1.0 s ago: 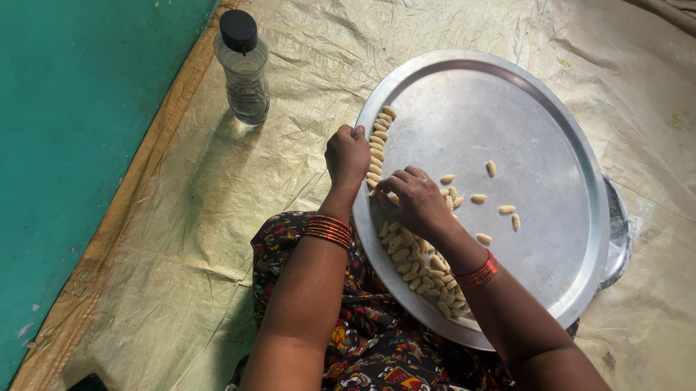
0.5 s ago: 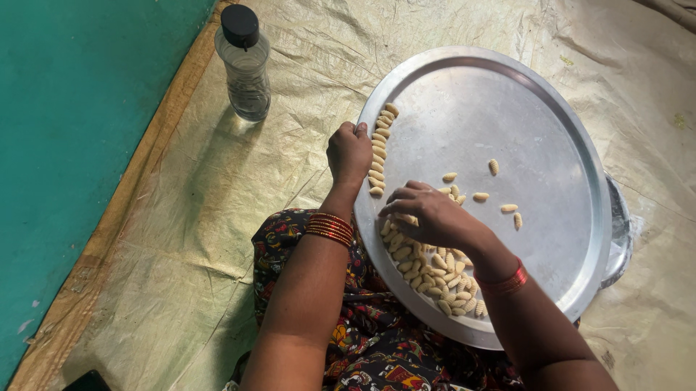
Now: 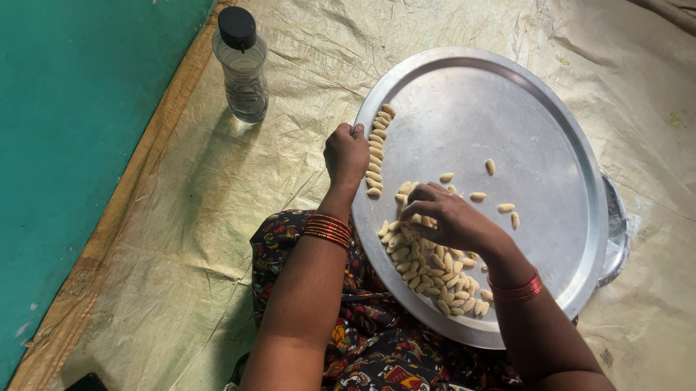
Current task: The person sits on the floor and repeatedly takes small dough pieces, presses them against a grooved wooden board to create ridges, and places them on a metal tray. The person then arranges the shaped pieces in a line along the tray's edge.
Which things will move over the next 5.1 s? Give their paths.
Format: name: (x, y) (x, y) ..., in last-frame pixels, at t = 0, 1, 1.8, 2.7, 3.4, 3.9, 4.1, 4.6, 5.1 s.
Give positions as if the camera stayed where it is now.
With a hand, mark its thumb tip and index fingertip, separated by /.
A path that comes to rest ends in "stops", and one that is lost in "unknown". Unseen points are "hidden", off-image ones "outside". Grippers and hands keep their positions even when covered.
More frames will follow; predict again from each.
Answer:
ridged dough piece: hidden hidden hidden hidden hidden hidden (428, 195) (375, 206) (375, 205)
right hand: (405, 229)/(401, 222) (414, 220)/(402, 208) (380, 205)/(374, 197) (394, 221)/(388, 209) (404, 217)/(398, 197) (427, 201)/(424, 181) (427, 202)/(425, 180) (376, 214)/(369, 203) (388, 206)/(381, 198)

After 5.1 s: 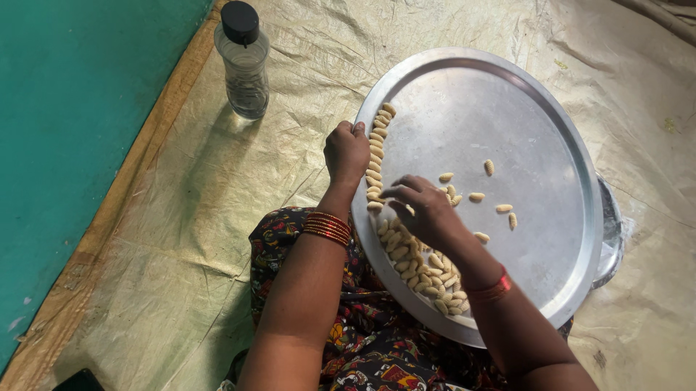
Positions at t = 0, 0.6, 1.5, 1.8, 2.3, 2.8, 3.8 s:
right hand: (388, 206)/(380, 198) (392, 221)/(383, 212) (384, 236)/(378, 225) (385, 228)/(380, 219) (388, 235)/(379, 222) (381, 225)/(380, 217) (392, 226)/(386, 221)

